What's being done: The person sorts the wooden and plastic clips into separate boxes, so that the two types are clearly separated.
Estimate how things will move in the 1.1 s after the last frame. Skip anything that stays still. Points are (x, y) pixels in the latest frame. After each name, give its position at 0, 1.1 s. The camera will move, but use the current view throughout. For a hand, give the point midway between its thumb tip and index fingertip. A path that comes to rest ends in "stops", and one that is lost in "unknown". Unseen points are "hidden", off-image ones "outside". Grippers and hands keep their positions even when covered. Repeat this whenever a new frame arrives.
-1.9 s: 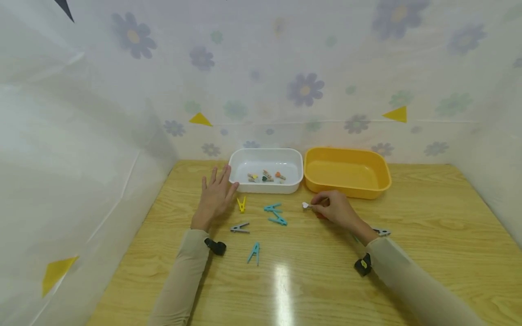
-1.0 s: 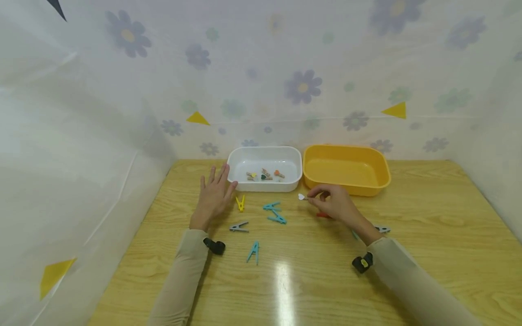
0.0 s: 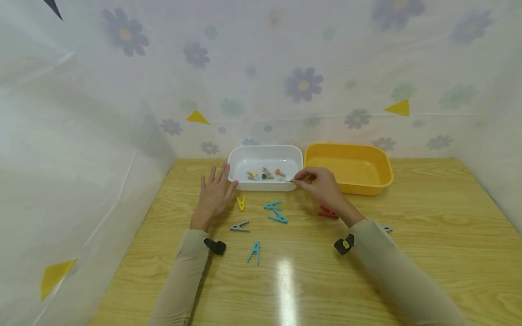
small wooden clip with white heart: (290, 180) (276, 167)
right hand: (298, 182) (283, 167)

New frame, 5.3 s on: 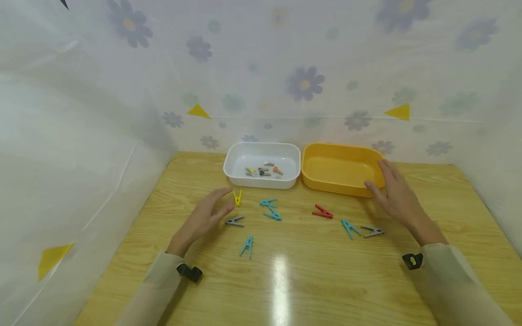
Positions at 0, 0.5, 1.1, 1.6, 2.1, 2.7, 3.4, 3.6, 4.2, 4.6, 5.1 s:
gray plastic clip: (234, 222) (234, 222) (234, 220) (235, 222) (236, 221) (244, 214) (261, 206) (266, 204) (282, 196) (293, 185) (308, 173)
left hand: (235, 198) (236, 212) (238, 221) (239, 222) (240, 221) (249, 215) (265, 207) (269, 204) (286, 195) (297, 185) (312, 172)

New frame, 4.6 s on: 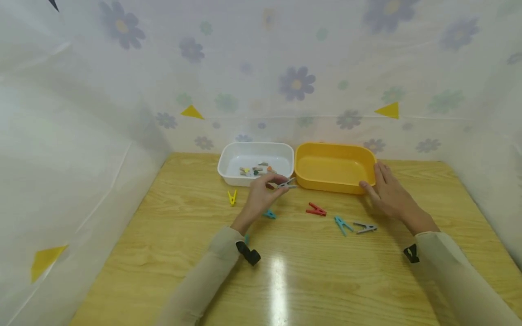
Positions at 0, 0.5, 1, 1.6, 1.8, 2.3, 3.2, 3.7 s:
gray plastic clip: (286, 184) (301, 172) (309, 164) (316, 164) (319, 163) (319, 167) (319, 176) (319, 176)
left hand: (290, 184) (304, 171) (313, 164) (320, 164) (323, 163) (324, 165) (326, 173) (326, 186)

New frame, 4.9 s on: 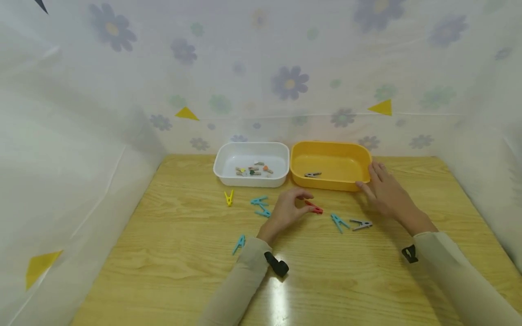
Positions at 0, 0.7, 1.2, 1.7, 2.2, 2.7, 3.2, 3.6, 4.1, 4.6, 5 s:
red plastic clip: (313, 207) (314, 207) (314, 208) (315, 206) (318, 204) (325, 191) (325, 174) (329, 167) (328, 158) (324, 157) (321, 158)
left hand: (316, 203) (315, 203) (315, 208) (315, 206) (319, 204) (325, 192) (326, 174) (329, 168) (330, 159) (327, 157) (326, 158)

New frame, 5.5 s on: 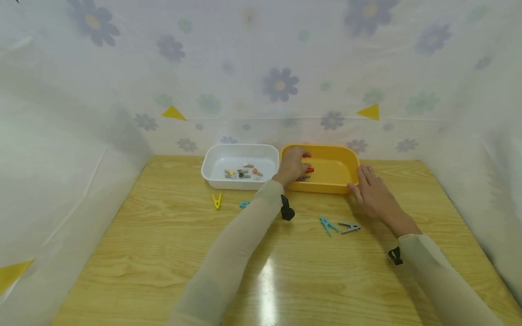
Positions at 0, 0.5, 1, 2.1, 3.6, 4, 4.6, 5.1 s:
light blue plastic clip: (327, 225) (327, 225) (327, 225) (327, 225) (329, 227) (327, 222) (323, 205) (330, 192)
left hand: (314, 160) (321, 161) (323, 180) (320, 190) (332, 226) (330, 222) (326, 206) (331, 192)

